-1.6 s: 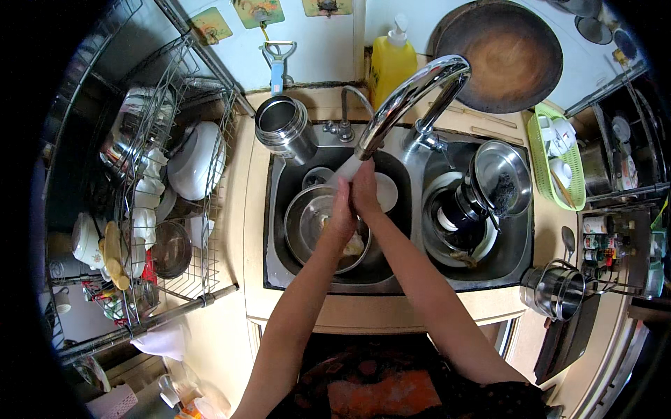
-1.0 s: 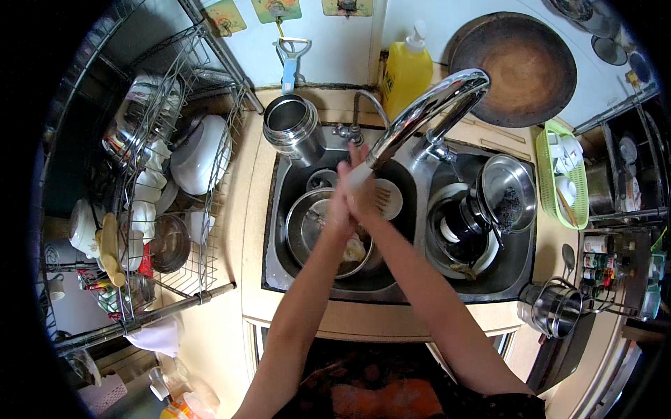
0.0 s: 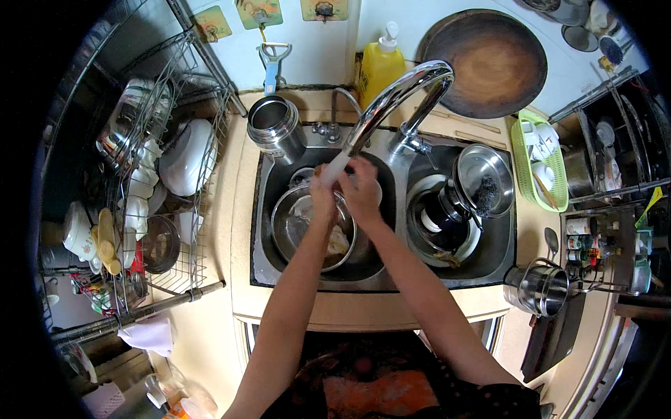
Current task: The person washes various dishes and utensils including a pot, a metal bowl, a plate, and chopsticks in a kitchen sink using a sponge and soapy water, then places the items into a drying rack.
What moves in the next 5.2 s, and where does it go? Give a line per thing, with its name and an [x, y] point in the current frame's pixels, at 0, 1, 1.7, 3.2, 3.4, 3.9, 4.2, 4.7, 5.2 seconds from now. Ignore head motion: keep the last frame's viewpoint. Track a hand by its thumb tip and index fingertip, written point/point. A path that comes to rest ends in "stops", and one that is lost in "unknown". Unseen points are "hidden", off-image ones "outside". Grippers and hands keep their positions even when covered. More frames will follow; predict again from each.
bundle of wooden chopsticks: [342, 191] [347, 193] [335, 193] [319, 158] [329, 157] [323, 159] [322, 175] [343, 182] [334, 170]
chrome gooseneck faucet spout: [402, 89] [402, 89] [402, 89] [402, 89] [402, 89] [402, 89] [397, 90] [420, 107] [420, 107]
left hand: [326, 170]/[336, 168] [326, 172]/[331, 166] [305, 152]/[322, 143] [321, 156]/[334, 142] [323, 160]/[340, 152] [333, 162]/[341, 157] [330, 169]/[334, 167] [351, 176]/[358, 170] [343, 182]/[361, 174]
right hand: [348, 171]/[353, 158] [372, 168]/[376, 153] [309, 164]/[323, 139] [332, 157]/[343, 142] [328, 154]/[341, 138] [336, 165]/[342, 145] [353, 162]/[355, 135] [391, 189]/[388, 183] [362, 167]/[355, 165]

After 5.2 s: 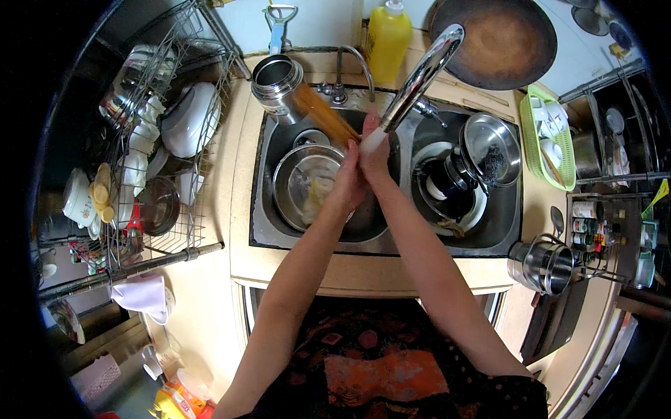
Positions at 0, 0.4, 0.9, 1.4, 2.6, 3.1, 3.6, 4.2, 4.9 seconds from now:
bundle of wooden chopsticks: [338, 128] [346, 123] [329, 128] [326, 130] [326, 137] [332, 128] [322, 126] [334, 136] [340, 157]
left hand: [347, 138]/[365, 133] [332, 136]/[366, 130] [341, 130]/[355, 121] [344, 138]/[358, 129] [348, 140]/[368, 134] [340, 143]/[363, 136] [339, 136]/[362, 128] [345, 152]/[367, 146] [340, 152]/[352, 136]
right hand: [366, 125]/[359, 125] [352, 133]/[371, 118] [343, 143]/[357, 121] [330, 150]/[351, 127] [352, 143]/[360, 127] [349, 135]/[357, 118] [352, 135]/[366, 117] [357, 146]/[364, 133] [334, 149]/[350, 127]

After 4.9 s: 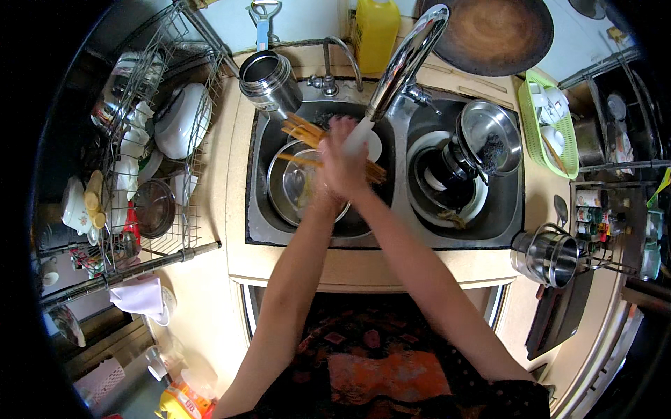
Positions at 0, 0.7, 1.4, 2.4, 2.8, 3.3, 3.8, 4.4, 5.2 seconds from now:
bundle of wooden chopsticks: [332, 150] [330, 158] [340, 149] [364, 186] [365, 180] [367, 172] [343, 172] hidden hidden
left hand: [332, 145]/[344, 128] [334, 137]/[351, 128] [345, 148]/[355, 141] [341, 153]/[359, 147] [340, 128]/[361, 126] [340, 127]/[360, 124] [331, 127]/[348, 118] [337, 135]/[357, 130] [340, 138]/[359, 134]
right hand: [326, 142]/[341, 119] [323, 150]/[343, 124] [350, 135]/[346, 133] [342, 129]/[337, 143] [345, 122]/[363, 103] [346, 120]/[356, 113] [339, 129]/[360, 112] [347, 121]/[366, 110] [346, 127]/[371, 113]

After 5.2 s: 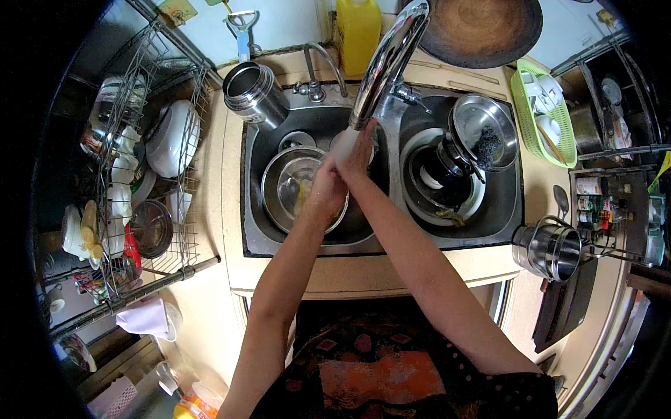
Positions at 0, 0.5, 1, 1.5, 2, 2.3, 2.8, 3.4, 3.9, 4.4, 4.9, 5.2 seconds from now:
bundle of wooden chopsticks: hidden [356, 188] [350, 191] [353, 187] [356, 184] [357, 181] [325, 143] [339, 157] [365, 194] [368, 194] [368, 204] [373, 206]
left hand: [330, 145]/[349, 138] [336, 138]/[348, 133] [330, 131]/[350, 129] [328, 136]/[344, 132] [334, 142]/[351, 138] [330, 137]/[346, 135] [296, 108]/[310, 114] [346, 139]/[352, 145] [325, 123]/[335, 119] [341, 146]/[340, 135] [347, 158]/[351, 156] [347, 150]/[349, 141]
right hand: [335, 133]/[360, 116] [331, 135]/[349, 124] [330, 136]/[352, 121] [327, 135]/[348, 120] [335, 128]/[362, 112] [328, 133]/[351, 120] [343, 169]/[353, 159] [352, 186]/[355, 189] [376, 216]/[373, 228] [375, 218]/[367, 211] [378, 230]/[367, 223] [381, 236]/[372, 230]

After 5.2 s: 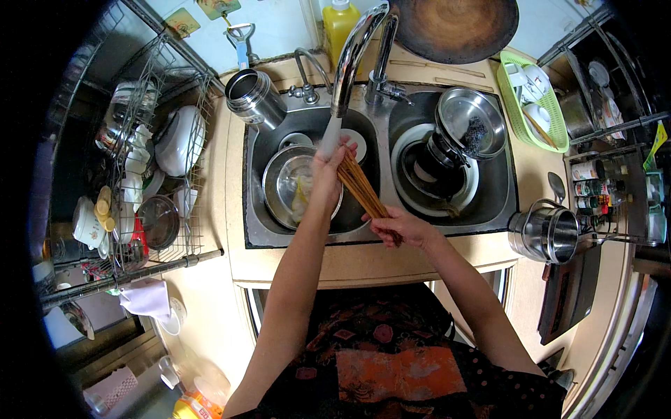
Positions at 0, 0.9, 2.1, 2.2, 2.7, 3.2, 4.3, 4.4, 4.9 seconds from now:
bundle of wooden chopsticks: [365, 195] [362, 197] [329, 153] [327, 150] [301, 114] [302, 126] [323, 137] [330, 142] [350, 175]
left hand: [338, 144]/[341, 137] [335, 144]/[338, 146] [327, 121]/[335, 122] [324, 115]/[333, 117] [292, 73]/[306, 74] [274, 86]/[286, 86] [311, 112]/[309, 121] [312, 113]/[310, 123] [313, 113]/[329, 119]
right hand: [373, 223]/[366, 219] [371, 216]/[363, 215] [323, 148]/[315, 156] [321, 149]/[315, 158] [332, 143]/[319, 147] [334, 145]/[329, 151] [346, 161]/[355, 160] [351, 164]/[360, 163] [356, 194]/[357, 205]

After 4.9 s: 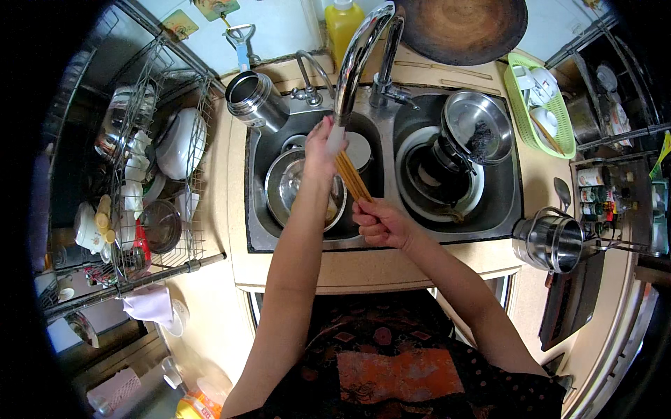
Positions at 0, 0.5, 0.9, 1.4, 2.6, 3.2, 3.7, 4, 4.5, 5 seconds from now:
bundle of wooden chopsticks: [353, 181] [360, 189] [368, 189] [377, 205] [340, 168] [294, 106] [373, 184] [336, 157] [341, 166] [337, 152]
left hand: [316, 116]/[332, 122] [326, 133]/[333, 127] [333, 153]/[340, 144] [350, 166]/[359, 155] [337, 135]/[344, 136] [273, 64]/[284, 61] [360, 142]/[367, 140] [322, 119]/[333, 116] [342, 129]/[349, 135] [338, 125]/[348, 131]
right hand: [359, 201]/[360, 212] [375, 216]/[375, 216] [382, 217]/[377, 216] [399, 231]/[383, 228] [324, 167]/[320, 169] [320, 156]/[315, 161] [381, 223]/[381, 229] [336, 192]/[339, 193] [329, 166]/[329, 168] [318, 168]/[323, 143]

